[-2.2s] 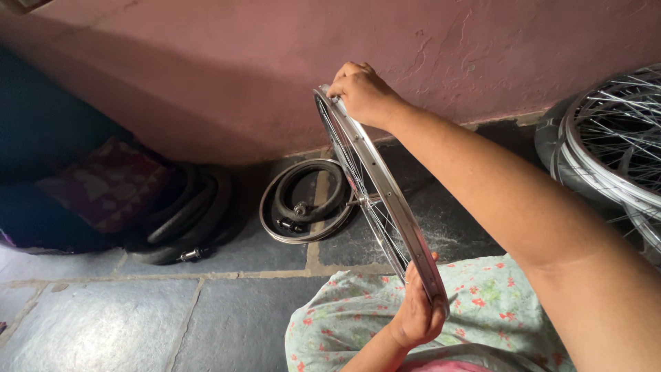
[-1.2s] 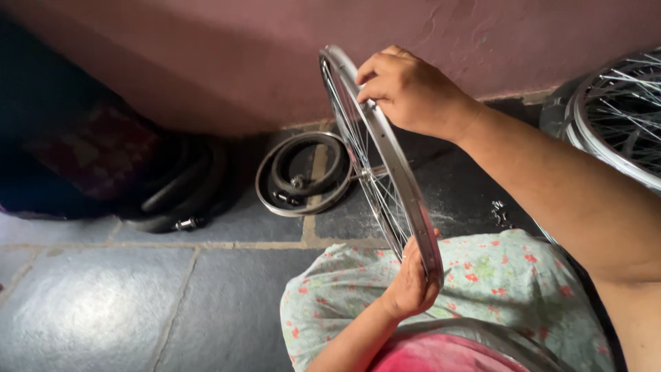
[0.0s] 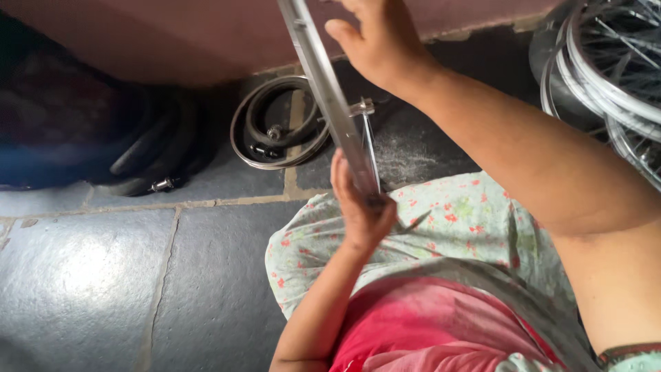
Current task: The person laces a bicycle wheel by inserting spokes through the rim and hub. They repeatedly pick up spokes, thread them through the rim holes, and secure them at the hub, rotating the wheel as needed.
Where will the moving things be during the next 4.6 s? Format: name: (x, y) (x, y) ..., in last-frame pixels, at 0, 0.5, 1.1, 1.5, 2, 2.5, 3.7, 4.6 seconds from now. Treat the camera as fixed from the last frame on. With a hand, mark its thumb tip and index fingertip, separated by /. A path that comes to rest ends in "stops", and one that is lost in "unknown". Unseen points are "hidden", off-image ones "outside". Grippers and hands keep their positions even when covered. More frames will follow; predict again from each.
partly laced silver bicycle wheel: (346, 109) (330, 107) (370, 98) (341, 111) (349, 110) (331, 108) (356, 97) (357, 94)
thin steel spoke: hidden hidden hidden hidden hidden (522, 74) (443, 88) (436, 91)
left hand: (382, 200)/(340, 161) (289, 199)/(266, 157) (293, 168)/(281, 115) (277, 222)/(252, 185) (281, 206)/(259, 166) (261, 201)/(235, 159) (259, 174)/(241, 134) (262, 175)/(243, 131)
right hand: (334, 29)/(330, 9) (460, 142)/(465, 132) (526, 174)/(533, 170) (541, 168)/(544, 177) (540, 175)/(551, 175) (536, 131)/(527, 121) (464, 79)/(449, 85) (455, 84)/(441, 89)

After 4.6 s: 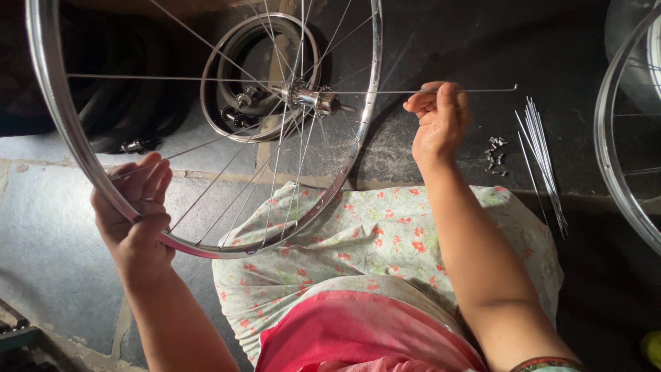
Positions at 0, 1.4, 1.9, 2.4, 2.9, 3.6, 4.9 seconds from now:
partly laced silver bicycle wheel: (305, 97) (317, 108) (314, 114) (297, 119) (293, 125) (290, 125) (280, 141)
thin steel spoke: (423, 92) (284, 107) (249, 111) (230, 106) (222, 115) (234, 190) (237, 195)
left hand: (162, 217)/(126, 167) (231, 113)/(235, 117) (142, 109)/(158, 120) (164, 48)/(135, 91) (122, 74)/(139, 74) (145, 252)/(180, 228) (201, 266)/(201, 222)
right hand: (451, 86)/(432, 88) (363, 111)/(365, 86) (354, 118)/(343, 96) (341, 127)/(332, 102) (338, 128)/(327, 105) (339, 126)/(330, 103) (491, 145)/(493, 140)

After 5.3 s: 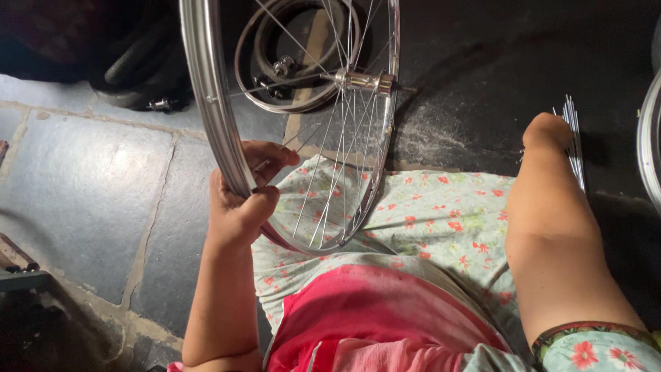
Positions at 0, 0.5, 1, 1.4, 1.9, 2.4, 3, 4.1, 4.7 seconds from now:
partly laced silver bicycle wheel: (351, 81) (350, 78) (350, 75) (347, 76) (351, 96) (323, 111) (310, 108) (284, 123) (287, 122)
small metal spoke nipple: hidden hidden hidden hidden (342, 272) (356, 276) (414, 212) (324, 178) (327, 176)
left hand: (267, 194)/(276, 151) (273, 191)/(281, 150) (274, 193)/(284, 151) (299, 169)/(300, 129) (347, 177)/(360, 157) (356, 178)/(365, 177) (357, 155)/(368, 151) (352, 147)/(359, 146) (354, 145)/(360, 145)
right hand: (534, 131)/(541, 129) (524, 135)/(536, 129) (521, 132)/(534, 128) (478, 104)/(478, 107) (345, 273)/(341, 265) (361, 281)/(356, 271) (421, 230)/(415, 223) (341, 180)/(323, 174) (340, 178)/(328, 173)

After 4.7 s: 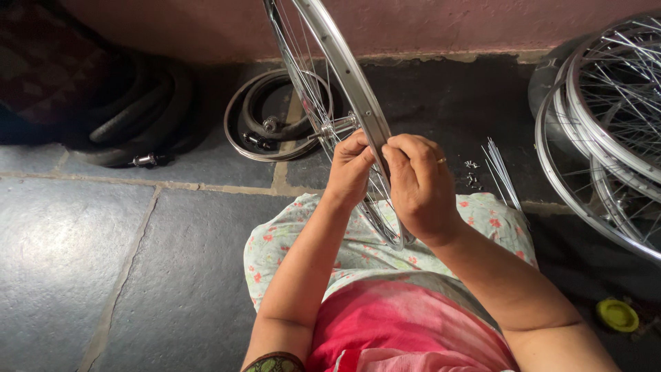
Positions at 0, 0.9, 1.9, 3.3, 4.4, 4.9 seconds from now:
partly laced silver bicycle wheel: (339, 126) (335, 130) (326, 123) (351, 117) (367, 105) (361, 101)
left hand: (377, 149)/(381, 149) (377, 156)/(380, 146) (379, 152)/(388, 157) (385, 164)/(391, 168) (385, 149)/(395, 156) (346, 170)/(330, 118)
right hand: (390, 151)/(388, 142) (396, 168)/(382, 155) outside (392, 176)/(387, 162) (389, 191)/(383, 180) (390, 190)/(383, 181)

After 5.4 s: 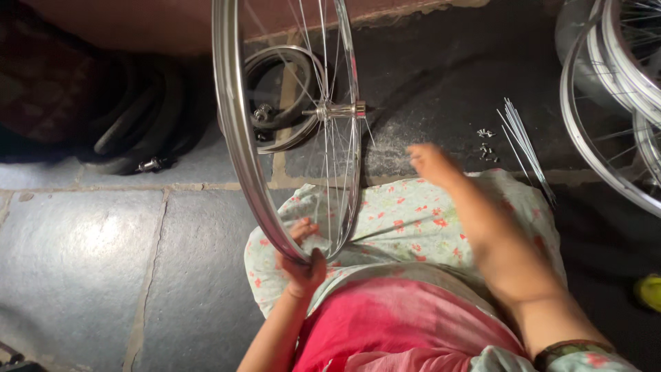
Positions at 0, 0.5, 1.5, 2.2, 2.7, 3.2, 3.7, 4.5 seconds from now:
partly laced silver bicycle wheel: (330, 110) (333, 100) (337, 111) (325, 94) (329, 95) (336, 94) stops
thin steel spoke: hidden hidden (540, 153) (445, 81) (433, 86) (424, 83) (434, 90) (425, 90)
left hand: (313, 251)/(302, 232) (280, 198)/(240, 152) (265, 228)/(251, 186) (231, 186)/(211, 145) (231, 193)/(207, 153) (236, 193)/(212, 151) (239, 192)/(217, 149) (242, 194)/(218, 152)
right hand: (412, 159)/(407, 149) (517, 173)/(530, 166) (562, 163)/(566, 167) (519, 79)/(500, 80) (508, 76)/(489, 79) (497, 78)/(479, 80) (511, 79)/(490, 85) (495, 83)/(476, 87)

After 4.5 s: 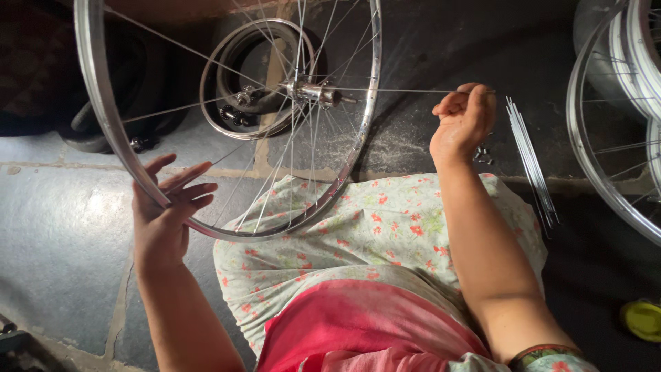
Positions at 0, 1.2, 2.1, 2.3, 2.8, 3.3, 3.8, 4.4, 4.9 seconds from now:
partly laced silver bicycle wheel: (308, 92) (325, 99) (298, 107) (301, 103) (302, 105) (299, 105) (296, 107) (297, 107) (285, 110)
thin steel spoke: (408, 90) (300, 103) (230, 113) (233, 112) (233, 111) (231, 102) (229, 109) (245, 159) hidden
left hand: (191, 205)/(166, 157) (254, 108)/(256, 105) (141, 110)/(135, 122) (155, 107)/(173, 121) (162, 115)/(167, 111) (177, 74)/(155, 88) (150, 104)/(168, 97) (205, 240)/(199, 205) (207, 236)/(193, 215)
right hand: (484, 88)/(464, 89) (370, 106)/(370, 93) (349, 123)/(349, 114) (350, 120)/(349, 112) (351, 121)/(350, 113) (352, 123)/(351, 114) (349, 125)/(348, 117) (363, 122)/(358, 106) (476, 137)/(474, 131)

